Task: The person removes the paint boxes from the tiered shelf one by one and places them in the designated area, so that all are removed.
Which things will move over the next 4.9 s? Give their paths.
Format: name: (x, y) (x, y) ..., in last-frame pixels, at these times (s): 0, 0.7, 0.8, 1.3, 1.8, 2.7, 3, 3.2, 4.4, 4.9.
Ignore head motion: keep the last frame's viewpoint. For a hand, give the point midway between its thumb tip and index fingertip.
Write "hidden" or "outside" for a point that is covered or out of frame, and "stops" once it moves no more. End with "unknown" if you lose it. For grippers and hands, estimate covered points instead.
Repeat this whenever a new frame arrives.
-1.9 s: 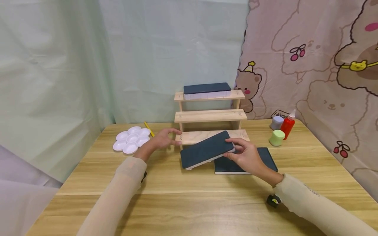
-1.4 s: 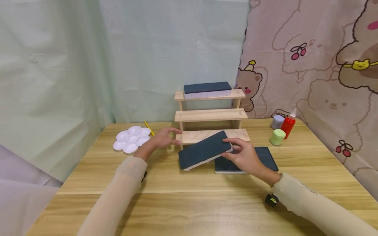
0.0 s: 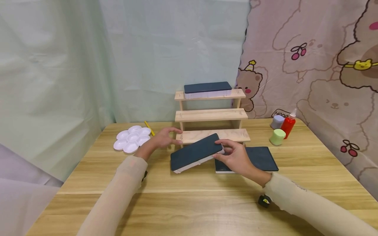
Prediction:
dark-lidded paint box with white base: (197, 153) (193, 155) (193, 155) (191, 157) (189, 159) (188, 160) (188, 161) (187, 161) (184, 162) (183, 162)
right hand: (208, 150) (204, 152) (204, 152) (203, 153) (203, 157) (203, 160) (202, 161) (202, 162) (199, 162) (199, 164)

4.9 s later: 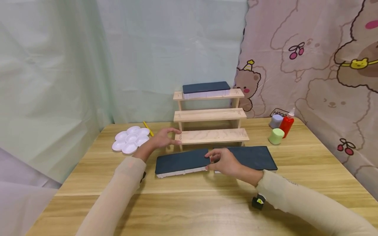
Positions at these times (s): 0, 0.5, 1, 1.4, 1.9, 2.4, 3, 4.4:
right hand: (199, 164) (199, 164) (200, 162) (201, 157) (205, 146) (209, 135) (213, 125) (215, 100)

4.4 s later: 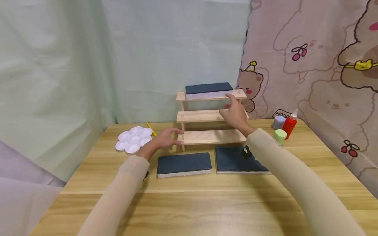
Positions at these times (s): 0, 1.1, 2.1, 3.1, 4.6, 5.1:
dark-lidded paint box with white base: (209, 90) (208, 90) (210, 91) (211, 93) (208, 98) (208, 99)
right hand: (217, 101) (219, 94) (223, 95) (222, 98) (219, 97) (219, 99)

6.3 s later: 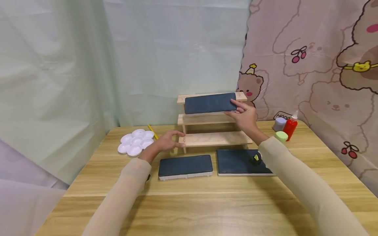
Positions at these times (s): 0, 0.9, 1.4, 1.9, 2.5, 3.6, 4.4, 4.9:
dark-lidded paint box with white base: (211, 104) (214, 110) (218, 115) (222, 120) (226, 124) (239, 133) (249, 136) (255, 140)
right hand: (223, 105) (227, 112) (232, 117) (237, 121) (242, 126) (257, 134) (267, 138) (273, 141)

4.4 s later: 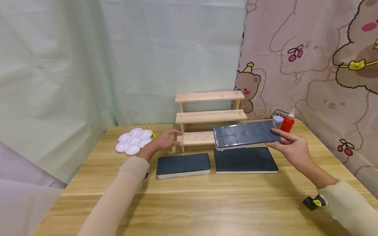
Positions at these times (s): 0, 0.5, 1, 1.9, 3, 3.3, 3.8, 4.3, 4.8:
dark-lidded paint box with white base: (246, 134) (253, 138) (257, 140) (269, 143) (274, 149) (273, 152) (272, 156) (269, 159) (266, 165)
right hand: (264, 136) (270, 139) (275, 141) (287, 144) (293, 150) (293, 153) (290, 156) (288, 159) (284, 164)

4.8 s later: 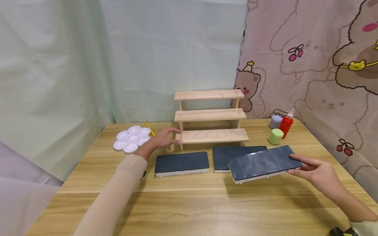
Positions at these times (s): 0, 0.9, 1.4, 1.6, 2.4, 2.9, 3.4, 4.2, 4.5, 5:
dark-lidded paint box with white base: (265, 164) (256, 174) (252, 181) (251, 181) (252, 180) (251, 179) (251, 180) stops
right hand: (283, 163) (276, 172) (271, 178) (270, 178) (270, 178) (270, 177) (269, 182) (268, 188) stops

